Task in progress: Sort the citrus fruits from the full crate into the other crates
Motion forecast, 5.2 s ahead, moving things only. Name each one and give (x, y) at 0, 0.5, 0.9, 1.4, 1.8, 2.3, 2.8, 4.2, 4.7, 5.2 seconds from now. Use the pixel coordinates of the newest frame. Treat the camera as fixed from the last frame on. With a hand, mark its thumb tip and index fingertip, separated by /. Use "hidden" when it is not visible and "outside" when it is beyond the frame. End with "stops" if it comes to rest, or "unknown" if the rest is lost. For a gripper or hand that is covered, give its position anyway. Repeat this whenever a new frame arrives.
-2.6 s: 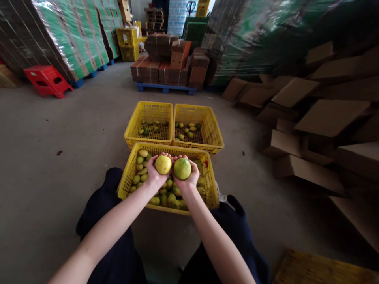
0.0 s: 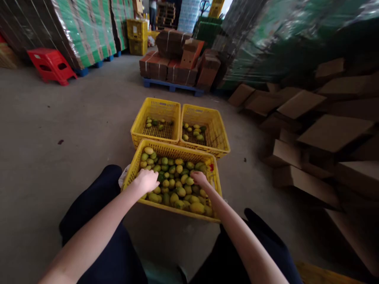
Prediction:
large bumpy green-yellow lemon: hidden hidden hidden hidden (173, 168) (226, 183) (229, 190) (212, 170) (204, 168) (202, 173)
small yellow lemon with green tip: hidden hidden hidden hidden hidden hidden hidden (191, 172) (189, 167) (183, 163)
left hand: (164, 185)/(155, 180) (158, 185)/(157, 187) (154, 185)/(152, 182) (156, 185)/(153, 182) (158, 182)/(155, 179) (161, 192)/(160, 190) (184, 178)/(183, 174) (202, 181)/(192, 164) (197, 175)/(193, 161) (185, 174)/(184, 156)
right hand: (192, 164)/(191, 164) (172, 166)/(169, 163) (171, 163)/(168, 161) (171, 166)/(168, 162) (173, 169)/(174, 166) (232, 171)/(222, 168) (238, 185)/(226, 178) (220, 171)/(216, 164) (214, 163)/(204, 161) (196, 185)/(207, 160)

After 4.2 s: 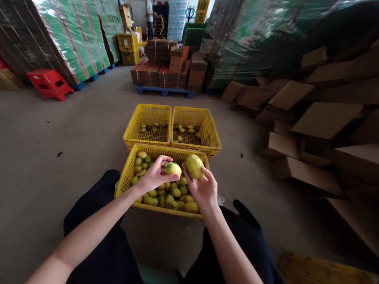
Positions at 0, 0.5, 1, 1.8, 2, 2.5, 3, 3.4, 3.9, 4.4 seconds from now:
large bumpy green-yellow lemon: (194, 166) (184, 164) (179, 169) (179, 173) (180, 173) (180, 173) (176, 173) (179, 165) stops
small yellow lemon with green tip: (173, 170) (169, 165) (161, 161) (162, 168) (162, 168) (162, 167) (163, 162) (163, 159) (163, 161) (164, 165)
left hand: (181, 177)/(174, 162) (174, 171)/(174, 159) (164, 171)/(162, 155) (164, 177)/(165, 160) (164, 177)/(166, 160) (164, 175)/(167, 159) (166, 168)/(164, 156) (159, 156)/(159, 156) (157, 157)/(163, 161) (160, 160)/(166, 156)
right hand: (201, 167)/(198, 160) (193, 159)/(185, 158) (174, 181)/(183, 156) (176, 177)/(180, 171) (177, 177)/(175, 172) (177, 177)/(173, 170) (165, 177)/(178, 163) (185, 158)/(180, 159) (182, 160)/(174, 163) (181, 160)/(175, 164)

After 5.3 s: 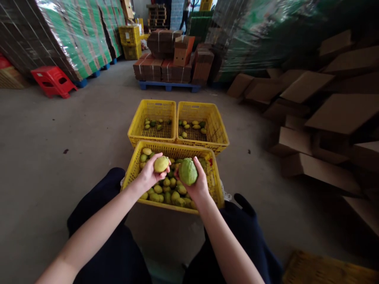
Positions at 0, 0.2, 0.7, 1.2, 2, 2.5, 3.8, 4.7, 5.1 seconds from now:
large bumpy green-yellow lemon: (188, 172) (185, 169) (185, 172) (184, 172) (182, 171) (183, 173) (184, 174) (180, 177) (182, 182)
left hand: (162, 153)/(169, 163) (159, 152)/(167, 158) (156, 152)/(160, 157) (154, 149)/(161, 153) (156, 155)/(161, 157) (159, 153)/(161, 157) (155, 153)/(165, 156) (156, 156)/(161, 156) (159, 154)/(164, 165)
right hand: (191, 155)/(185, 162) (192, 153)/(184, 160) (188, 157)/(185, 162) (186, 158)/(181, 163) (185, 160)/(183, 161) (185, 160)/(179, 163) (184, 164)/(181, 166) (182, 163)/(176, 166) (183, 164)/(178, 171)

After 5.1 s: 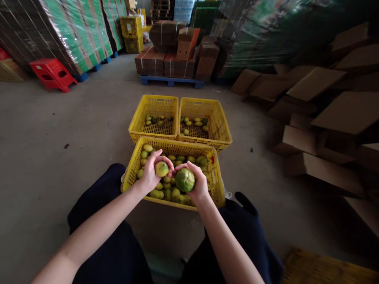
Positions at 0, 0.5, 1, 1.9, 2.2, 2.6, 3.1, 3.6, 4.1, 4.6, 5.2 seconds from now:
large bumpy green-yellow lemon: (185, 180) (186, 185) (185, 185) (186, 162) (186, 161) (185, 162) (194, 156) (194, 159) (193, 158) (193, 158) (187, 156)
small yellow lemon with green tip: (162, 169) (163, 174) (163, 174) (165, 154) (165, 155) (165, 156) (169, 150) (177, 161) (178, 161) (177, 159) (171, 150)
left hand: (161, 151)/(166, 162) (168, 157)/(169, 174) (169, 158)/(170, 177) (162, 149)/(169, 150) (161, 148)/(169, 153) (162, 148)/(169, 153) (173, 152)/(168, 143) (182, 169)/(183, 153) (180, 168)/(184, 155) (182, 169)/(181, 150) (169, 149)/(169, 145)
right hand: (185, 161)/(181, 169) (185, 170)/(179, 177) (184, 169)/(178, 176) (192, 157)/(188, 155) (193, 154)/(188, 156) (191, 154)/(187, 157) (189, 157)/(201, 147) (187, 163)/(202, 149) (186, 165)/(199, 150) (183, 165)/(197, 150) (182, 164)/(191, 151)

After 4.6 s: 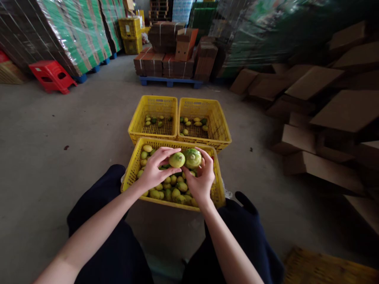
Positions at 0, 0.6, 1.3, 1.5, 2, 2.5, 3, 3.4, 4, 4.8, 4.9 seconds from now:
large bumpy green-yellow lemon: (192, 158) (186, 156) (185, 156) (186, 155) (184, 154) (187, 157) (187, 155) (186, 157) (186, 161) (194, 159) (193, 160)
small yellow lemon with green tip: (176, 159) (171, 150) (170, 151) (171, 151) (169, 150) (171, 153) (172, 152) (172, 152) (171, 155) (174, 159) (176, 162)
left hand: (181, 169)/(181, 151) (168, 149)/(169, 146) (170, 154)/(168, 146) (168, 152)/(169, 150) (163, 150)/(167, 145) (175, 157)/(172, 148) (169, 154)/(169, 147) (170, 152)/(171, 148) (169, 154)/(169, 151) (179, 167)/(177, 150) (180, 169)/(180, 154)
right hand: (183, 165)/(196, 150) (182, 164)/(191, 151) (185, 158)/(186, 156) (188, 157)/(189, 154) (190, 157)/(190, 154) (186, 158)/(185, 152) (190, 157)/(188, 154) (194, 154)/(189, 156) (190, 155)/(186, 156) (181, 165)/(193, 150) (182, 166)/(194, 149)

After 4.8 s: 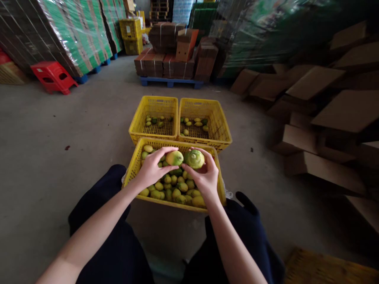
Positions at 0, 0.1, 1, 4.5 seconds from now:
large bumpy green-yellow lemon: (194, 159) (194, 160) (187, 166) hidden
left hand: (180, 167)/(177, 150) (181, 169)/(181, 154) (174, 151)/(176, 163) (153, 182)/(152, 180)
right hand: (182, 165)/(194, 150) (183, 165)/(195, 149) (193, 154)/(183, 156) (194, 168)/(194, 170)

